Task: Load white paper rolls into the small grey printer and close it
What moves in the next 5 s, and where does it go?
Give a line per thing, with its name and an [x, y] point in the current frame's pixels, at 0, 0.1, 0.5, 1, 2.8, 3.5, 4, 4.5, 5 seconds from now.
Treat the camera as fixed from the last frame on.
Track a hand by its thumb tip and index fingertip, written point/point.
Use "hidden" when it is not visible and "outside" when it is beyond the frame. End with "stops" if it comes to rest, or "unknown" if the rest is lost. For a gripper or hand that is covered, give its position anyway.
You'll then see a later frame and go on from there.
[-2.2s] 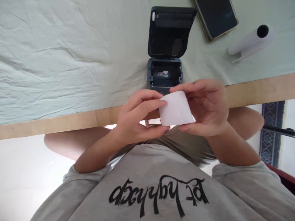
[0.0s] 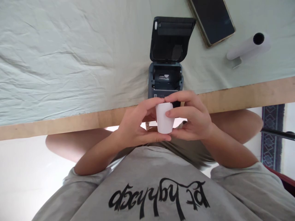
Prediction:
white paper roll with narrow core: [165, 118] [164, 119] [162, 121] [162, 130] [172, 65] [163, 76] [165, 83] [166, 87] [165, 92]
left hand: [170, 145]/[169, 102] [170, 147]/[169, 104] [169, 150]/[165, 110] [168, 152]/[166, 122] [142, 112]/[151, 95] [153, 104]/[155, 84] [159, 110]/[165, 90] [157, 110]/[165, 100] [154, 109]/[162, 101]
right hand: [161, 136]/[163, 117] [162, 139]/[164, 117] [162, 133]/[163, 118] [162, 137]/[166, 132] [177, 70]/[178, 75] [168, 72]/[169, 76] [166, 95]/[166, 97] [184, 70]/[182, 61] [200, 65]/[188, 56]

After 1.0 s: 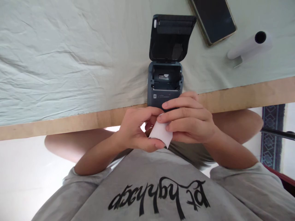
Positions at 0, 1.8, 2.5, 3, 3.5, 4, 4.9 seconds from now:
white paper roll with narrow core: [162, 131] [172, 65] [163, 76] [165, 83] [166, 87] [165, 92] hidden
left hand: [168, 154]/[165, 123] [141, 113]/[150, 96] [152, 104]/[154, 84] [159, 111]/[164, 90] [157, 111]/[164, 101] [154, 109]/[161, 101] [161, 112]/[162, 82]
right hand: [162, 138]/[165, 133] [176, 69]/[178, 75] [167, 71]/[169, 76] [166, 95]/[166, 97] [184, 70]/[182, 60] [200, 65]/[188, 56] [165, 88]/[167, 65]

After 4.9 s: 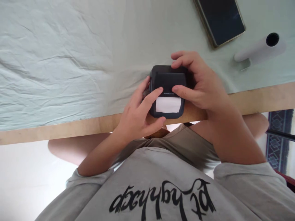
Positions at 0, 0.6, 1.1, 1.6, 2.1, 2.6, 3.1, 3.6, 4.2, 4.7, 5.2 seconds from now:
white paper roll with narrow core: hidden hidden hidden hidden hidden hidden hidden [169, 100] [169, 100] [168, 91] [248, 44]
left hand: [164, 119]/[165, 89] [163, 117]/[165, 90] [163, 116]/[162, 87] [170, 120]/[152, 80] [170, 122]/[153, 79] [170, 120]/[153, 81] [168, 119]/[154, 83] [161, 111]/[152, 85] [160, 112]/[151, 84] [156, 110]/[152, 85] [148, 110]/[151, 87]
right hand: [168, 94]/[170, 71] [169, 90]/[170, 71] [171, 89]/[169, 73] [172, 88]/[171, 68] [187, 80]/[183, 66] [184, 74]/[184, 67] [183, 77]/[185, 66] [171, 94]/[181, 77] [179, 77]/[177, 75] [170, 89]/[167, 81] [256, 45]/[241, 30]

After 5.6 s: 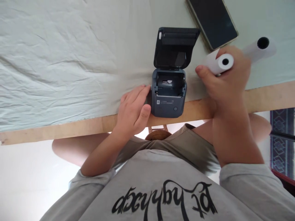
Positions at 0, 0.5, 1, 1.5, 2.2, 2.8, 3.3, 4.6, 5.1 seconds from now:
thin white paper roll with wide black core: [256, 49] [256, 49] [247, 56] [249, 54] [252, 52] [239, 58] [241, 57] [253, 56] [172, 76]
white paper roll with narrow core: [218, 63] [210, 68] stops
right hand: [190, 69]/[206, 65] [246, 62]/[293, 29] [231, 62]/[256, 37] unknown

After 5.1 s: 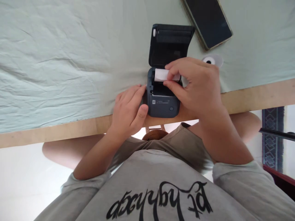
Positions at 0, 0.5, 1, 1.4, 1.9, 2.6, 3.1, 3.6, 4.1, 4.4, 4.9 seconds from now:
thin white paper roll with wide black core: [167, 76] [167, 78] [165, 83] [165, 84] [164, 90] [165, 91] [166, 97] hidden hidden hidden hidden
left hand: [147, 107]/[149, 86] [147, 107]/[150, 86] [148, 107]/[149, 87] [147, 106]/[150, 86] [152, 102]/[149, 86] [158, 105]/[150, 82] [158, 106]/[150, 82] [159, 107]/[157, 85] [159, 105]/[157, 86] [158, 103]/[157, 87] [156, 103]/[157, 85]
right hand: [168, 82]/[168, 84] [165, 82]/[166, 80] [166, 82]/[166, 83] [167, 80]/[166, 83] [169, 97]/[167, 103] [195, 64]/[194, 66] [201, 55]/[198, 56] [171, 82]/[190, 98] [171, 88]/[194, 97] [170, 90]/[195, 97] [178, 102]/[188, 98]

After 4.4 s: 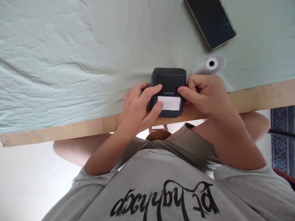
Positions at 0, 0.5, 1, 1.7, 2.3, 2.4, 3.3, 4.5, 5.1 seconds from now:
left hand: [162, 102]/[161, 87] [160, 103]/[161, 86] [160, 103]/[162, 86] [160, 104]/[161, 86] [165, 112]/[153, 81] [166, 116]/[153, 84] [169, 118]/[152, 83] [170, 118]/[153, 85] [160, 106]/[154, 88]
right hand: [173, 90]/[198, 96] [181, 101]/[191, 97] [186, 98]/[188, 98] [183, 99]/[188, 101] [185, 99]/[187, 99] [186, 100]/[188, 100] [178, 91]/[190, 101] [172, 91]/[190, 96] [187, 70]/[209, 76]

